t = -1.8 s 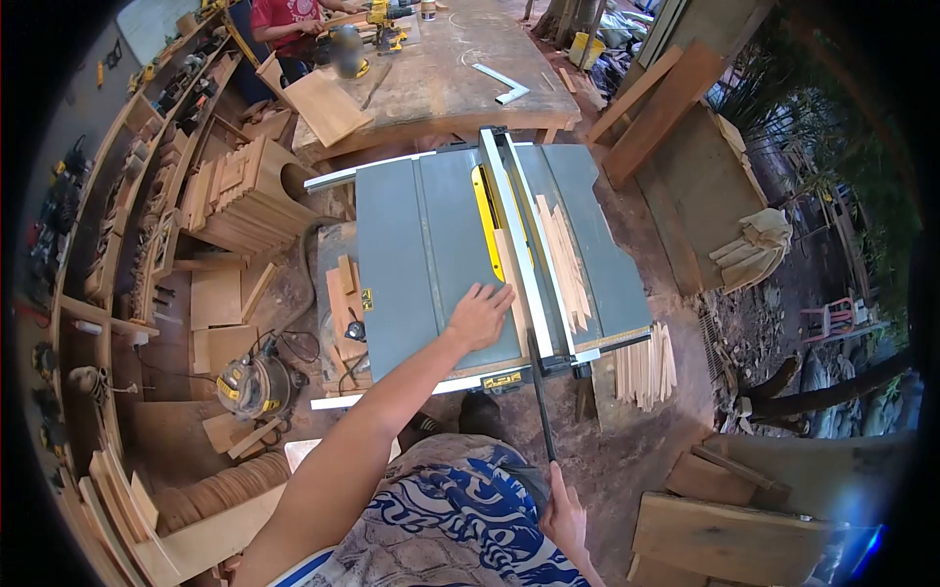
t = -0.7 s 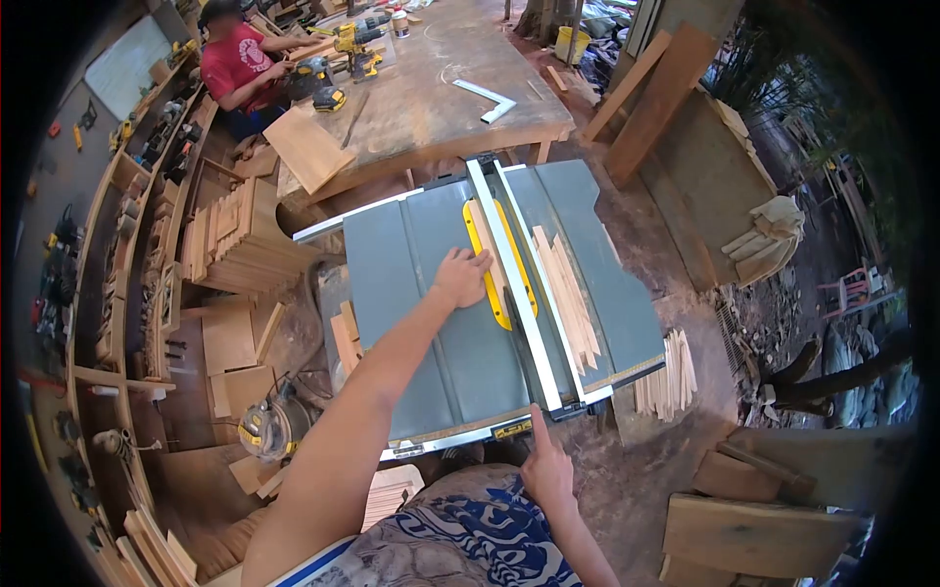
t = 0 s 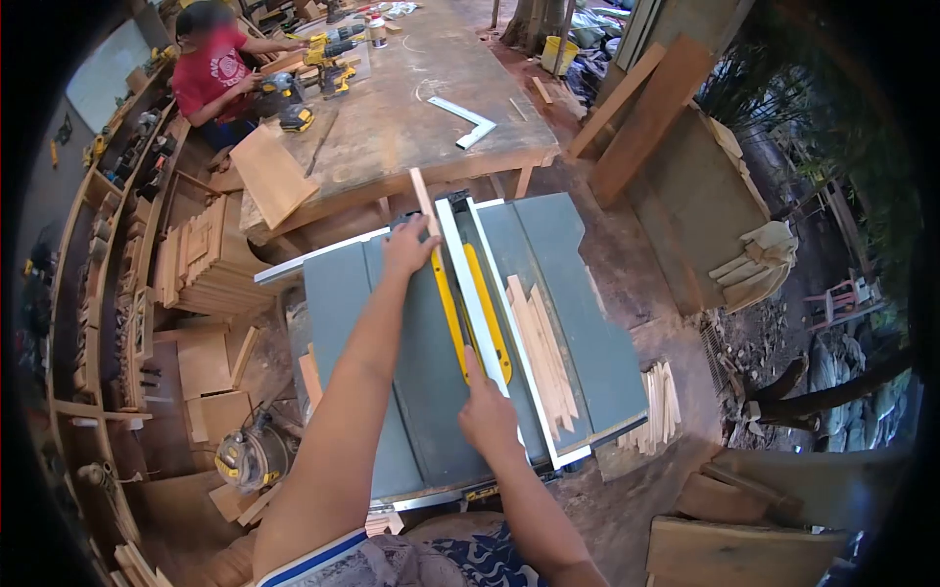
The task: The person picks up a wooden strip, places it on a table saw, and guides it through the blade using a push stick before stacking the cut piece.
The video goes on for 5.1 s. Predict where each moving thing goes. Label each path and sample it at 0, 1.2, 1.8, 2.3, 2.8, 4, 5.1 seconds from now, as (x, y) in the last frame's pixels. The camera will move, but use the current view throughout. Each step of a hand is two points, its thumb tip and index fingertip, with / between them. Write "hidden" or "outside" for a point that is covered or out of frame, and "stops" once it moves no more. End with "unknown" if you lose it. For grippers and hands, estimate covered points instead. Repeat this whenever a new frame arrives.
black push stick: (461, 316) hidden hidden hidden hidden (503, 456) (520, 543)
thin wooden strip: (426, 205) hidden hidden (354, 518) stops
thin wooden strip: hidden hidden hidden hidden hidden (487, 473) (480, 408)

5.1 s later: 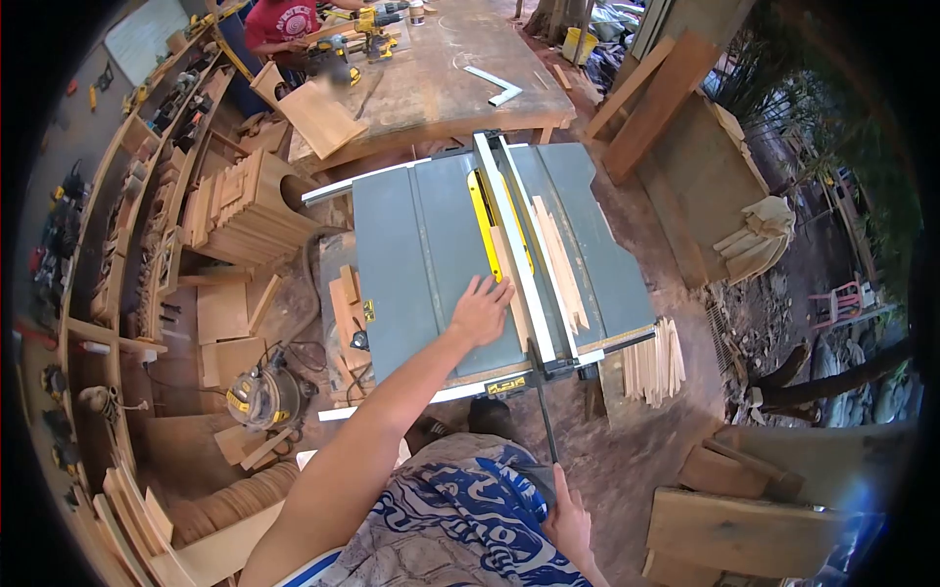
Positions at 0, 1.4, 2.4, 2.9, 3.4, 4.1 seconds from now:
black push stick: (545, 411) (506, 234) hidden hidden hidden (573, 239)
thin wooden strip: (510, 283) (476, 158) (280, 356) (326, 452) (359, 504) hidden
left hand: (502, 307)/(511, 282) (484, 181)/(479, 167) (285, 377)/(280, 367) unknown
right hand: (553, 503)/(559, 462) (515, 314)/(518, 265) (564, 265)/(572, 258) unknown

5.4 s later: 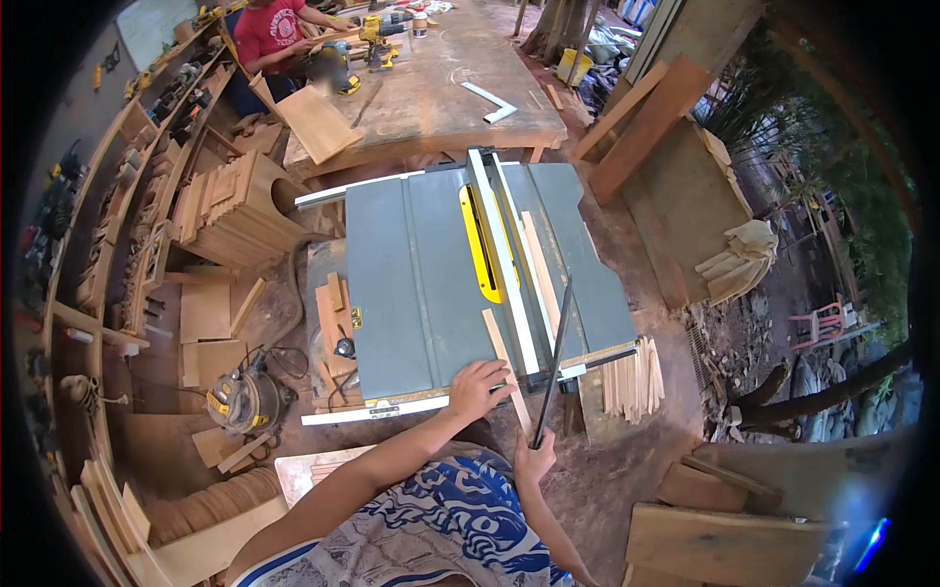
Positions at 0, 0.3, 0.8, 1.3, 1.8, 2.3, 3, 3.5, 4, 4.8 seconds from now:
black push stick: (555, 360) (542, 356) (523, 407) (519, 377) (507, 317) (497, 245) (554, 244) hidden hidden (579, 270)
thin wooden strip: (508, 374) (512, 362) (495, 296) (494, 277) (482, 226) (469, 172) (348, 233) (333, 412) (340, 509) hidden
left hand: (511, 388)/(507, 369) (503, 379)/(507, 351) (490, 321)/(495, 293) (484, 298)/(491, 273) (473, 243)/(481, 224) (475, 195)/(470, 175) (348, 239)/(341, 225) unknown
right hand: (520, 429)/(538, 425) (521, 425)/(537, 417) (538, 491)/(548, 459) (527, 475)/(530, 431) (519, 405)/(521, 357) (508, 317)/(507, 274) (553, 287)/(556, 290) unknown

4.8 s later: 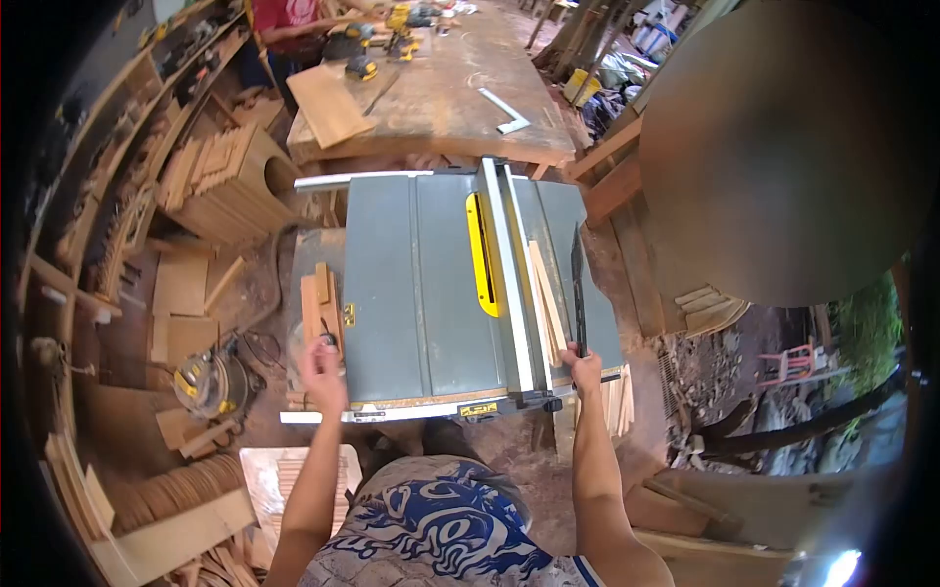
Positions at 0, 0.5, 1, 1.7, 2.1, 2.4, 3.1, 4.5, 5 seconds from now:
black push stick: (579, 293) (619, 340) (559, 392) (577, 417) (592, 405) (559, 396) (522, 391) (571, 251) hidden
thin wooden strip: (549, 301) (562, 339) (509, 389) (513, 386) (508, 354) (504, 323) hidden (428, 169) (208, 372)
left hand: (327, 344)/(323, 335) (521, 389)/(524, 364) (503, 410)/(510, 388) (498, 408)/(516, 387) (495, 379)/(507, 351) (491, 348)/(501, 319) unknown
right hand: (565, 347)/(568, 343) (578, 416)/(582, 410) (512, 449)/(514, 447) (525, 454)/(529, 450) (540, 458)/(540, 455) (545, 478)/(552, 462) (529, 485)/(537, 442) (559, 312)/(568, 301) (545, 318)/(551, 313)

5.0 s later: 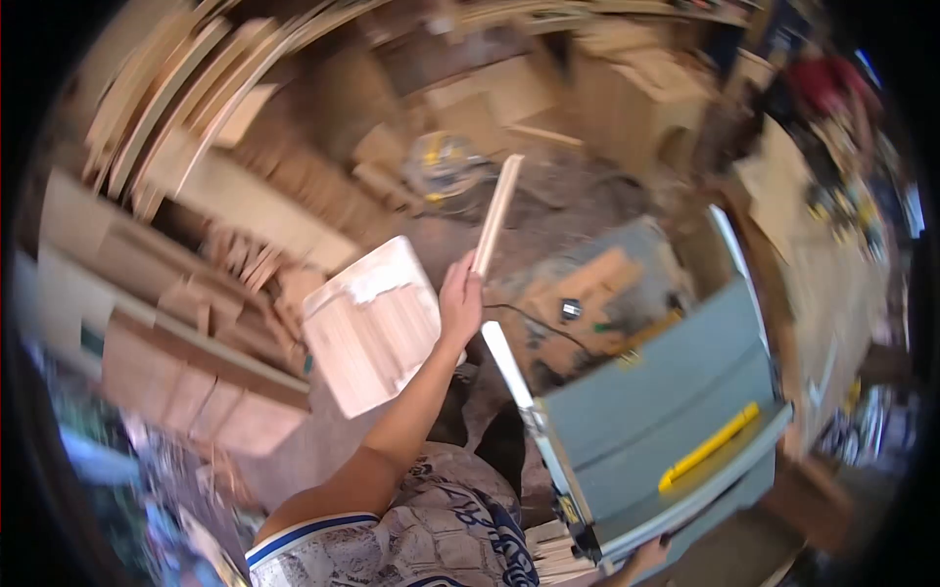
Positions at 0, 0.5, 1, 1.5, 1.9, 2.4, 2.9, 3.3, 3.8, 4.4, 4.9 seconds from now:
black push stick: hidden hidden hidden hidden hidden (658, 568) (630, 571) (613, 578) outside (550, 572) (605, 554)
thin wooden strip: (495, 220) (416, 291) (380, 325) (380, 329) hidden hidden hidden hidden hidden hidden hidden
thin wooden strip: hidden hidden hidden hidden hidden (604, 576) (580, 556) (612, 528) (620, 533) (656, 515) (687, 493)

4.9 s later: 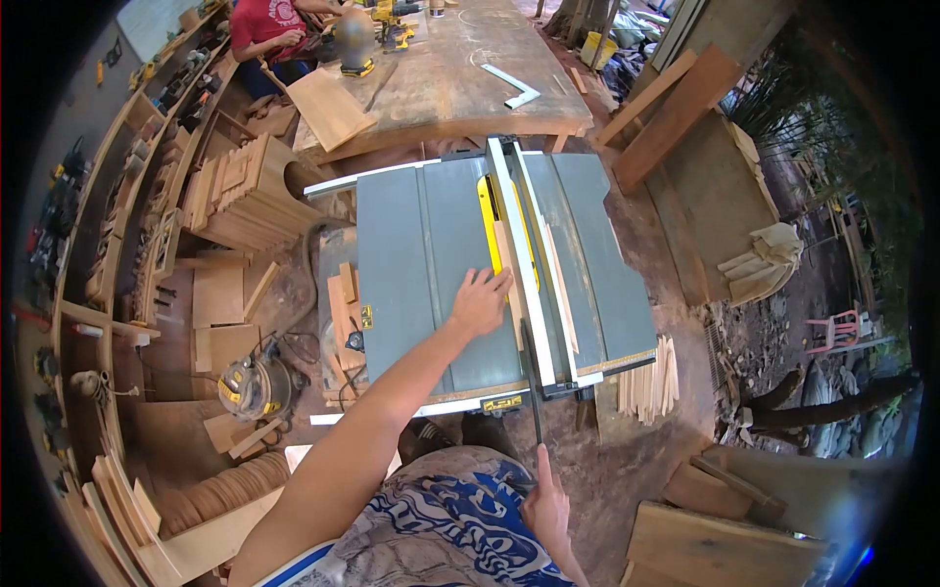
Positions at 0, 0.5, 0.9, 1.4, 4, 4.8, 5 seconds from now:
black push stick: (530, 384) (524, 316) (514, 254) (580, 245) hidden (635, 297) (602, 348)
thin wooden strip: (510, 279) (498, 217) (489, 169) (444, 168) (346, 497) hidden hidden
thin wooden strip: (562, 286) (562, 286) (562, 286) (562, 286) hidden (598, 324) (541, 353)
left hand: (500, 295)/(510, 273) (492, 233)/(499, 214) (495, 192)/(490, 171) (454, 171)/(446, 160) (350, 486)/(353, 497) (401, 366)/(403, 359) (526, 380)/(527, 368)
right hand: (536, 488)/(547, 443) (529, 415)/(537, 363) (519, 344)/(526, 293) (574, 298)/(583, 279) (572, 321)/(577, 316) (602, 358)/(616, 343) (556, 424)/(575, 407)

